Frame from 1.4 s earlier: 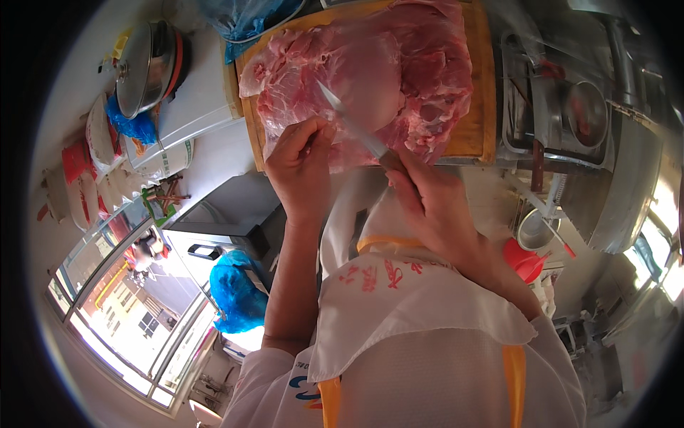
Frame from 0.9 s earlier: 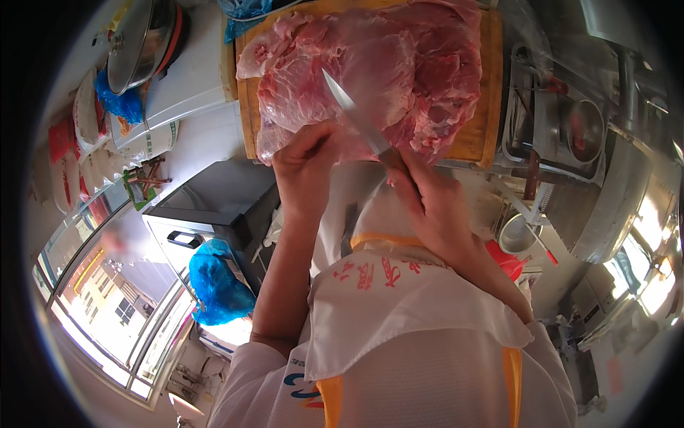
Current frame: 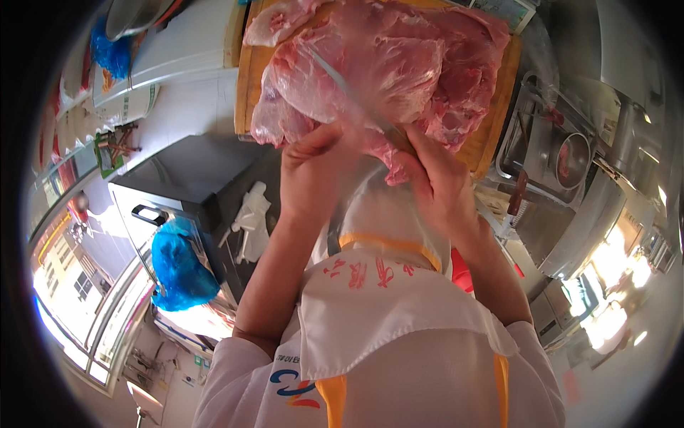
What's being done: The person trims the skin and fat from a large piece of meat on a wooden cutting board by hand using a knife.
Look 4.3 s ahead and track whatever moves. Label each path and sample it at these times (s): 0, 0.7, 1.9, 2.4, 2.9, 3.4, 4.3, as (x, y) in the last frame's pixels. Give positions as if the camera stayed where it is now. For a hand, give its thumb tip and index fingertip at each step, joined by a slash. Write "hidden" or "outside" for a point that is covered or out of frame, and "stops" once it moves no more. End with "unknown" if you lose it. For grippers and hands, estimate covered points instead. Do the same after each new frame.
knife with wooden handle: (364, 106) (438, 95) (409, 128) (399, 121) (398, 126) (388, 118) (420, 136)
left hand: (348, 136)/(356, 125) (377, 112)/(359, 101) (367, 118)/(363, 121) (363, 133)/(360, 136) (359, 145)/(350, 145) (360, 155)/(351, 158) (365, 175)/(359, 175)
right hand: (406, 159)/(407, 127) (458, 143)/(457, 117) (448, 156)/(440, 130) (440, 153)/(430, 124) (438, 158)/(433, 131) (440, 152)/(429, 125) (464, 158)/(454, 133)

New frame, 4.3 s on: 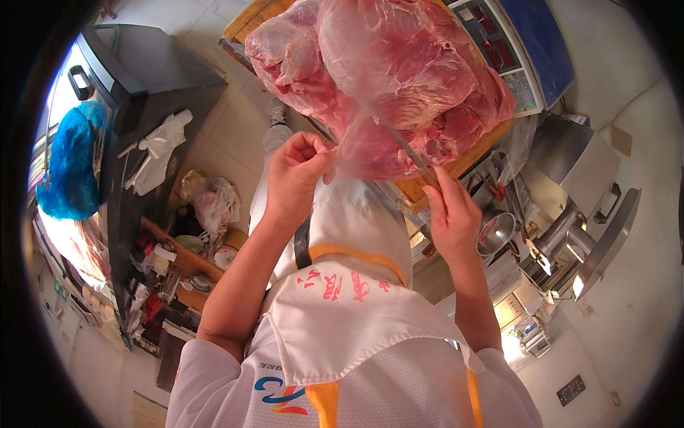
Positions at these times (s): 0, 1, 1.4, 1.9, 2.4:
knife with wooden handle: (403, 144) (396, 122) (399, 137) (404, 132) (453, 123)
left hand: (328, 151)/(323, 148) (371, 116)/(367, 129) (371, 127)/(363, 143) (357, 166)/(349, 174) (359, 96)/(355, 93)
right hand: (430, 185)/(438, 159) (430, 169)/(436, 141) (432, 177)/(435, 149) (436, 174)/(437, 145) (459, 179)/(462, 154)

